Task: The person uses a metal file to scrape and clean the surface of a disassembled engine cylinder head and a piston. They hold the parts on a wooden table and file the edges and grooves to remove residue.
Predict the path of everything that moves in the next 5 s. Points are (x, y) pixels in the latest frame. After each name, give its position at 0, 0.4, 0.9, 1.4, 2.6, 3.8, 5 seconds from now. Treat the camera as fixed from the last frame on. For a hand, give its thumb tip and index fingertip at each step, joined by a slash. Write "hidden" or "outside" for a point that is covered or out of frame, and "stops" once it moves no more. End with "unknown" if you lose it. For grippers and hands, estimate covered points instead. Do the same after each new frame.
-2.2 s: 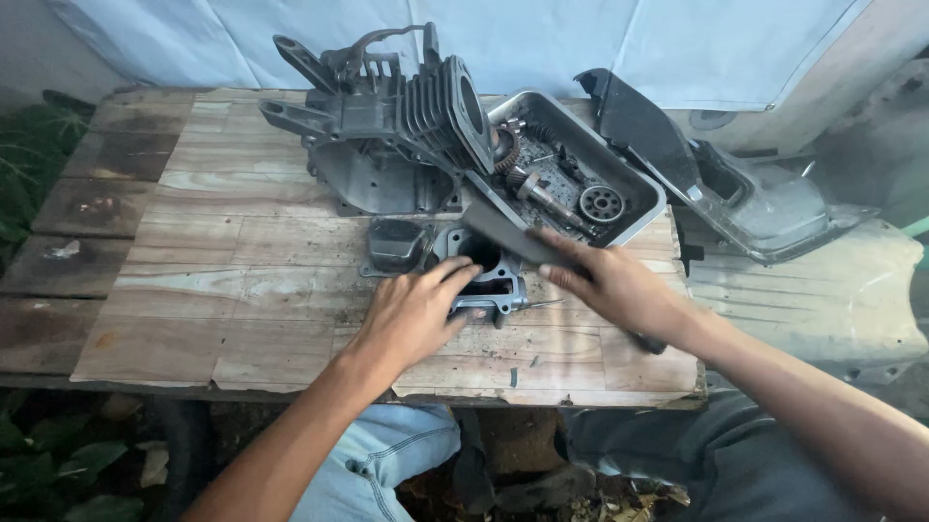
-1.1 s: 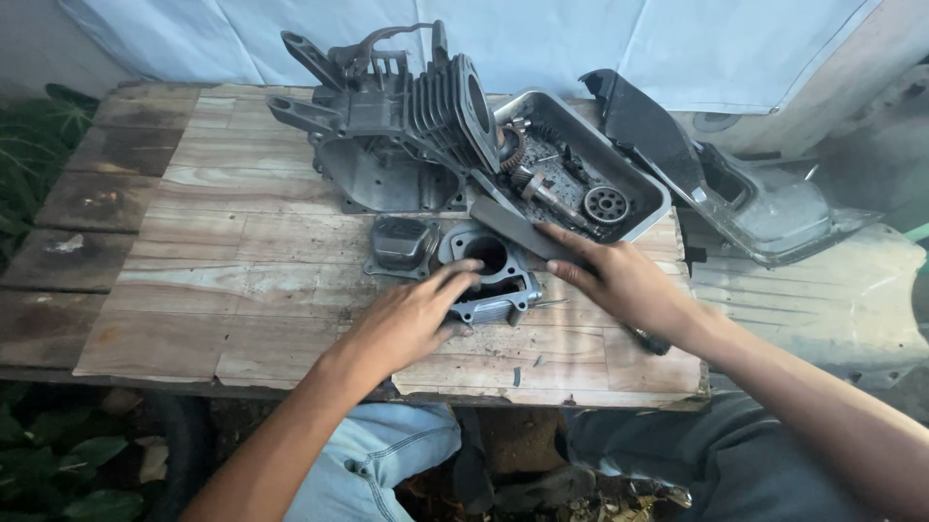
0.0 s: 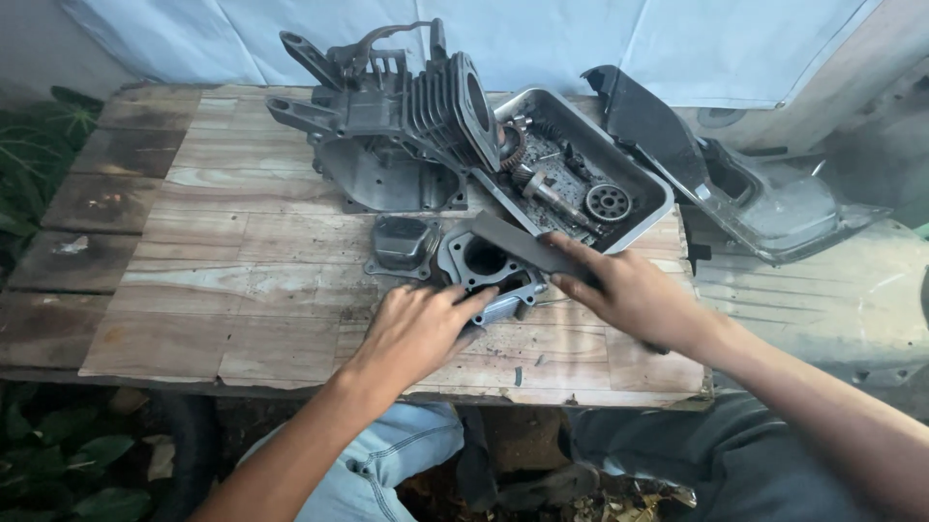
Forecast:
flat metal file: (544, 257) (533, 271) (535, 269) (533, 272) (539, 262) (541, 254) (513, 299)
left hand: (474, 329)/(488, 296) (468, 333)/(477, 303) (467, 333)/(465, 309) (462, 334)/(460, 305) (452, 327)/(463, 306) (439, 322)/(459, 306) (468, 337)/(477, 319)
right hand: (560, 289)/(552, 241) (544, 295)/(534, 254) (553, 298)/(540, 250) (549, 298)/(536, 251) (553, 294)/(537, 244) (553, 288)/(544, 236) (533, 319)/(522, 278)

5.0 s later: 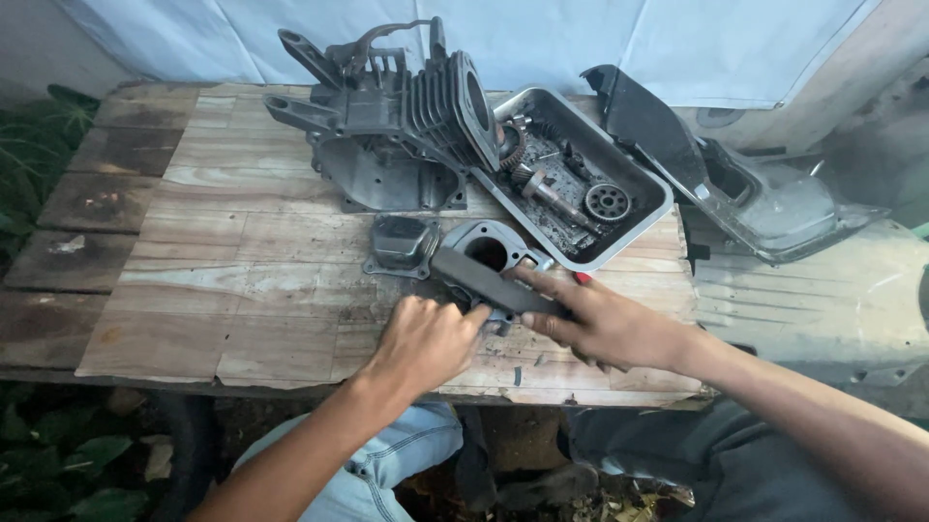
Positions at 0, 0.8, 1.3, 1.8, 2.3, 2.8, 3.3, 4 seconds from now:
left hand: (467, 336)/(476, 318) (462, 323)/(478, 315) (455, 298)/(450, 273) (451, 298)/(464, 266) (464, 310)/(465, 269) (467, 310)/(439, 262) (479, 325)/(440, 278) (474, 321)/(441, 265)

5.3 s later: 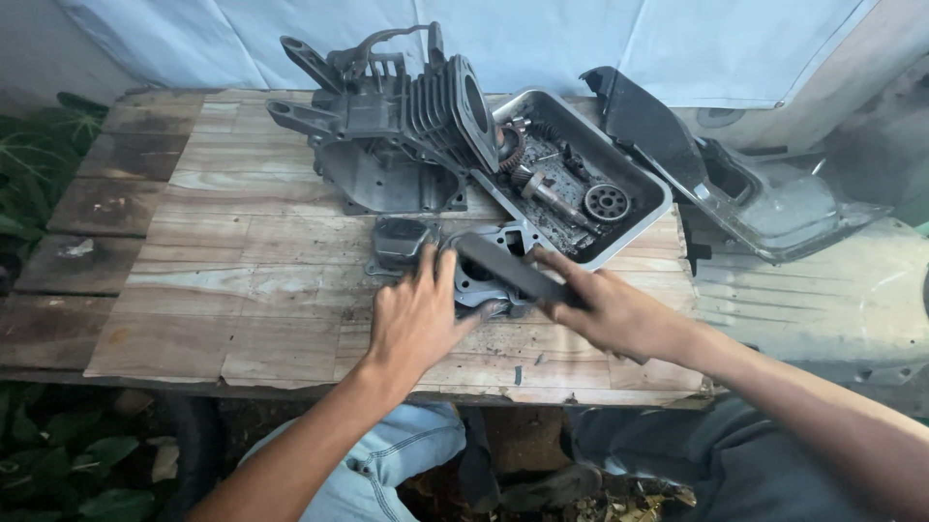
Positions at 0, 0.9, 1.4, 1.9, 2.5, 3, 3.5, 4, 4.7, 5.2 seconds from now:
flat metal file: (528, 281) (541, 266) (543, 265) (545, 266) (551, 257) (547, 266) (551, 259) (548, 259) (571, 236) (562, 241)
left hand: (487, 305)/(446, 255) (480, 304)/(474, 278) (478, 307)/(474, 277) (480, 305)/(471, 280) (482, 305)/(473, 276) (477, 317)/(474, 277) (473, 314)/(473, 279) (471, 316)/(474, 277) (473, 323)/(474, 278) (479, 314)/(478, 272)
right hand: (552, 311)/(534, 262) (555, 300)/(540, 247) (558, 296)/(548, 242) (556, 297)/(540, 242) (564, 291)/(556, 231) (563, 302)/(547, 245) (565, 297)/(549, 232) (560, 300)/(551, 238) (582, 272)/(577, 210) (570, 283)/(563, 217)

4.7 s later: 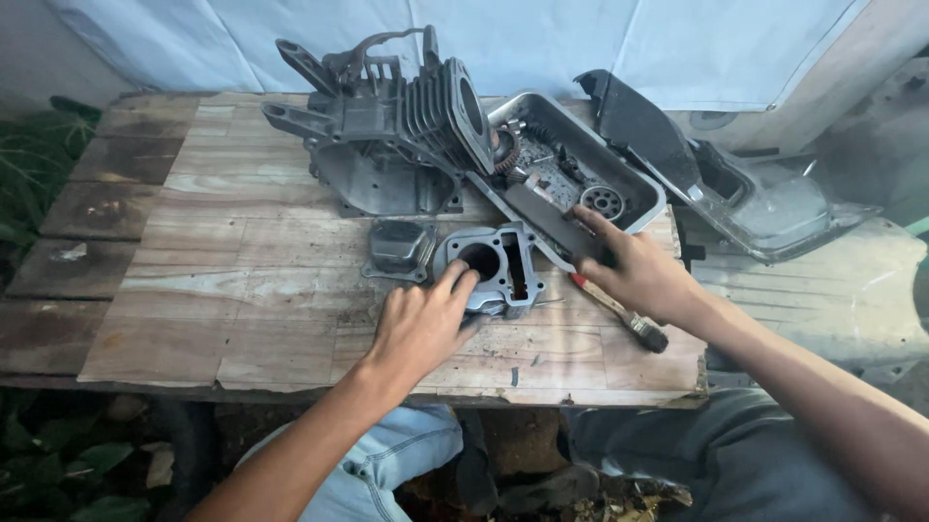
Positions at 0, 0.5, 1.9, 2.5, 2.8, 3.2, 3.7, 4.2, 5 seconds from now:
flat metal file: (568, 235) (559, 240) (549, 297) (561, 282) (561, 271) (518, 287) (565, 283) (547, 281) (560, 308)
left hand: (470, 322)/(471, 277) (476, 313)/(474, 271) (482, 317)/(445, 216) (481, 313)/(445, 214) (484, 317)/(447, 217) (483, 311)/(443, 215) (482, 320)/(471, 227) (490, 328)/(475, 223) (466, 331)/(463, 229)
right hand: (579, 271)/(573, 209) (567, 282)/(559, 216) (577, 326)/(550, 272) (590, 309)/(563, 264) (589, 294)/(563, 258) (547, 314)/(515, 279) (607, 313)/(572, 273) (580, 307)/(549, 266) (583, 348)/(573, 291)

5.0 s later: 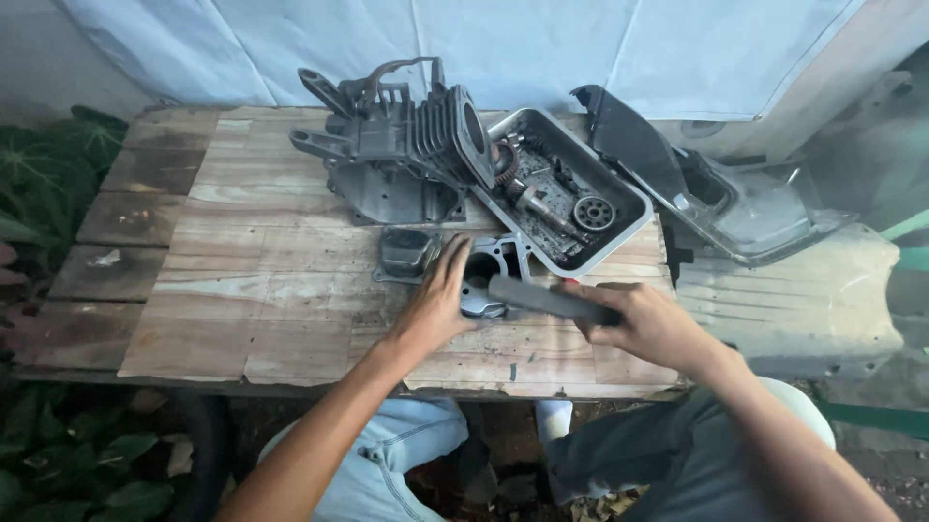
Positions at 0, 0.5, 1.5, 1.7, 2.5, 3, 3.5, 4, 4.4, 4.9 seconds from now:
flat metal file: (557, 304) (532, 349) (532, 287) (528, 284) (533, 307) (542, 339) (535, 296) (525, 306) (502, 315) (512, 304)
left hand: (476, 324)/(472, 236) (485, 326)/(463, 248) (479, 328)/(466, 256) (481, 328)/(466, 255) (495, 333)/(462, 263) (506, 331)/(442, 276) (514, 328)/(449, 279) (509, 335)/(448, 281) stops
right hand: (577, 339)/(569, 290) (538, 400)/(546, 343) (528, 326)/(530, 273) (529, 325)/(530, 273) (532, 346)/(536, 288) (550, 390)/(552, 329) (537, 340)/(542, 286) (532, 359)/(534, 302) (511, 364)/(503, 305) (521, 350)/(518, 298)

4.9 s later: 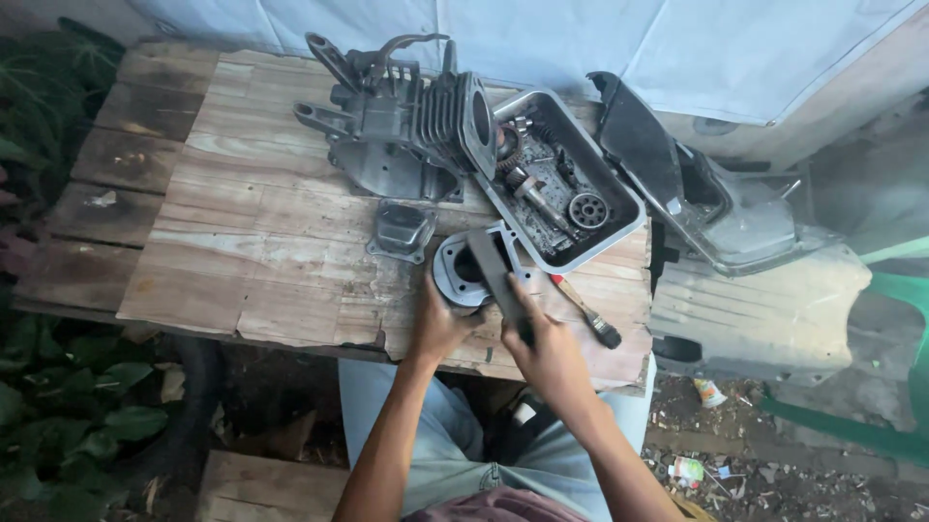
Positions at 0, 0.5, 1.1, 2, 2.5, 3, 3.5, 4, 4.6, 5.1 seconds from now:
flat metal file: (502, 289) (476, 291) (464, 285) (462, 320) (479, 307) (480, 296) (512, 260) (509, 247) (490, 263) (485, 275)
left hand: (496, 315)/(445, 258) (488, 316)/(441, 259) (477, 307)/(444, 260) (477, 313)/(443, 262) (477, 315)/(423, 268) (485, 313)/(433, 272) (489, 312)/(439, 274) (491, 315)/(442, 275) (484, 312)/(437, 265) (490, 316)/(435, 263)
right hand: (505, 334)/(509, 283) (484, 334)/(479, 277) (474, 328)/(468, 274) (477, 371)/(475, 311) (474, 348)/(492, 307) (487, 337)/(491, 299) (522, 301)/(522, 265) (510, 286)/(516, 247) (488, 289)/(495, 258) (483, 307)/(487, 269)

